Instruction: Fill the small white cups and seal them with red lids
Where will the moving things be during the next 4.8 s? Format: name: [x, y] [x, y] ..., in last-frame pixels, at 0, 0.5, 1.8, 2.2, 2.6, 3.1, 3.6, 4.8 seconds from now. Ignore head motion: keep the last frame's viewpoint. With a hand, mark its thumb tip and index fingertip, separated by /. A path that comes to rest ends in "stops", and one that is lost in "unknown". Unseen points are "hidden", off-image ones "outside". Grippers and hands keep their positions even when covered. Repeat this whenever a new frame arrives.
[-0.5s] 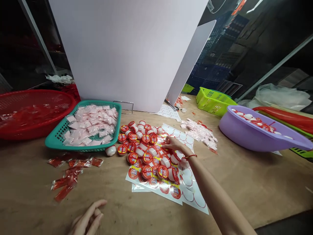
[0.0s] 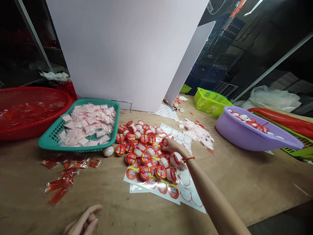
small white cup: hidden hidden hidden hidden hidden outside outside [77, 234]
small white cup: hidden hidden hidden hidden hidden hidden outside [49, 214]
right hand: [163, 149]/[162, 143] [141, 167]/[137, 156] unknown

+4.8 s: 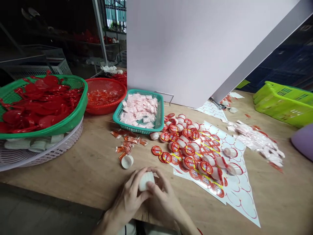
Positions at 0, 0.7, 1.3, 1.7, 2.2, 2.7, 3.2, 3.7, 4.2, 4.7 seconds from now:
small white cup: [146, 181] [117, 168] [115, 161] [113, 168] [101, 168] [105, 170] [113, 175] [114, 185] [137, 182] [150, 184]
red lid: [167, 157] [167, 157] [167, 157] [167, 157] [167, 157] [167, 157] [167, 157] [167, 157] [166, 157] [150, 179]
pale pink sachet: hidden hidden [126, 141] [115, 164] [101, 168] [105, 169] hidden hidden hidden hidden
orange sauce packet: hidden hidden hidden hidden hidden [125, 146] [113, 171] [115, 185] [138, 181] hidden
left hand: [148, 187]/[149, 169] [111, 163]/[120, 162] [110, 154]/[119, 152] [114, 161]/[120, 156] [105, 166]/[106, 159] [108, 167]/[110, 162] [109, 164]/[121, 163] [115, 176]/[121, 173] [141, 178]/[142, 173] [153, 182]/[159, 175]
right hand: [146, 181]/[144, 173] [151, 122]/[149, 120] [131, 135]/[130, 140] [119, 163]/[113, 166] [130, 146]/[127, 145] [124, 145]/[124, 146] [119, 165]/[113, 171] [122, 182]/[113, 181] [165, 156]/[166, 155] [154, 191]/[150, 177]

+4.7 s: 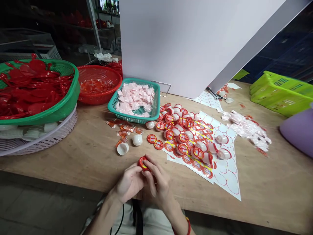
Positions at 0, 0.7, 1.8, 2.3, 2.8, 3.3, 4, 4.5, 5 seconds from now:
small white cup: [143, 167] [146, 170] [153, 174] [171, 155] hidden hidden hidden hidden hidden
small white cup: [123, 149] [123, 149] [123, 149] [123, 149] [128, 158] [120, 150] [118, 147] [110, 152] [100, 154]
red lid: [143, 163] [148, 163] [156, 175] hidden hidden hidden hidden hidden hidden
pale pink sachet: hidden hidden hidden hidden hidden [138, 112] [122, 144] [111, 148] [100, 153]
left hand: [145, 165]/[151, 159] [149, 174]/[145, 159] [147, 168]/[151, 167] [128, 153]/[120, 138] [129, 160]/[129, 147] [124, 154]/[122, 142] [124, 153]/[121, 140] [111, 143]/[114, 149] [104, 146]/[105, 146]
right hand: [146, 173]/[143, 161] [150, 174]/[150, 162] [151, 187]/[150, 179] [176, 153]/[172, 149] [149, 127]/[144, 127] [142, 116]/[139, 113] [124, 144]/[119, 147] [116, 152]/[109, 147] [142, 129]/[141, 130]

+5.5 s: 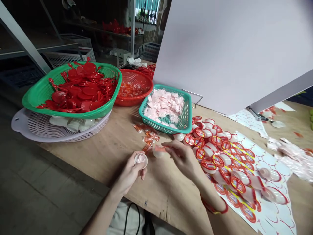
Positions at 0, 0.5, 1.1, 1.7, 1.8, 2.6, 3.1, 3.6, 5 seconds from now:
small white cup: [141, 161] [159, 167] [175, 182] [182, 181] [179, 179] [196, 188] [203, 196] [188, 195] hidden
small white cup: [157, 152] [157, 152] [157, 152] [157, 152] [157, 152] [157, 152] [157, 152] [157, 152] [163, 177]
red lid: [186, 160] [186, 160] [186, 160] [186, 160] [186, 161] [180, 175] [181, 177] [173, 188] hidden
orange sauce packet: [159, 149] [157, 166] [167, 178] [172, 177] [171, 175] hidden hidden hidden hidden
left hand: [147, 161]/[144, 156] [160, 174]/[161, 158] [173, 183]/[172, 173] [179, 175]/[173, 170] [179, 174]/[173, 171] [184, 184]/[184, 167] [192, 195]/[185, 177] [172, 176]/[171, 179] [160, 170]/[164, 171]
right hand: [166, 147]/[161, 146] [165, 168]/[155, 163] [178, 176]/[172, 176] [182, 180]/[173, 175] [185, 165]/[184, 162] [183, 190]/[185, 175] [196, 199]/[200, 185] [183, 206]/[183, 196] [167, 172]/[166, 177]

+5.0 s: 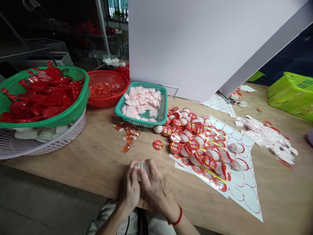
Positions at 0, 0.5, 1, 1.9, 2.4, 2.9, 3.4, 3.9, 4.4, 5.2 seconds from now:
small white cup: [142, 171] [117, 168] [123, 158] [129, 156] [125, 160] [130, 160] [125, 164] [124, 161] [125, 159] [124, 163]
small white cup: [145, 168] [154, 140] [158, 137] [158, 137] [158, 137] [158, 137] [158, 137] [160, 136] [153, 134] [143, 131]
pale pink sachet: hidden hidden [143, 115] [129, 153] [124, 160] [129, 158] [125, 163] [124, 160] [124, 159] [124, 162]
left hand: [136, 164]/[142, 165] [111, 158]/[118, 169] [118, 156]/[125, 149] [125, 149]/[133, 147] [124, 154]/[128, 153] [128, 160]/[132, 155] [130, 162]/[129, 158] [129, 159]/[128, 156] [120, 153]/[128, 151] [126, 159]/[128, 157]
right hand: [141, 165]/[143, 170] [152, 141]/[155, 136] [145, 116]/[145, 115] [134, 151]/[131, 154] [130, 160]/[128, 158] [131, 158]/[126, 161] [155, 148]/[155, 147] [156, 143]/[155, 143] [140, 135]/[138, 136] [136, 149]/[133, 150]

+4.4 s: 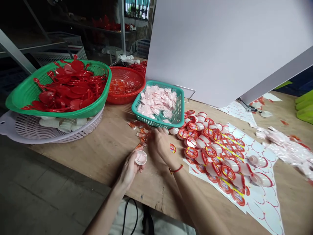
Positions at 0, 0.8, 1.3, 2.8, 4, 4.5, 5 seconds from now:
small white cup: [141, 157] [139, 161] [144, 162] [150, 166] [151, 166] [152, 166] [160, 168]
small white cup: [169, 135] [159, 131] stops
red lid: [172, 148] [172, 148] [172, 148] [172, 148] [172, 147] [169, 155] [161, 163]
orange sauce packet: hidden [152, 148] [145, 161] [151, 166] [152, 166] [153, 166] hidden
left hand: [138, 150]/[143, 149] [143, 157]/[143, 155] [143, 152]/[147, 148] [157, 168]/[156, 156] [155, 162]/[155, 161] [159, 161]/[157, 162] [164, 170]/[166, 156]
right hand: [155, 135]/[152, 135] [153, 148]/[149, 149] [151, 161]/[144, 157] [158, 166]/[151, 162] [169, 151]/[169, 146] [169, 159]/[168, 153] [166, 173]/[160, 161]

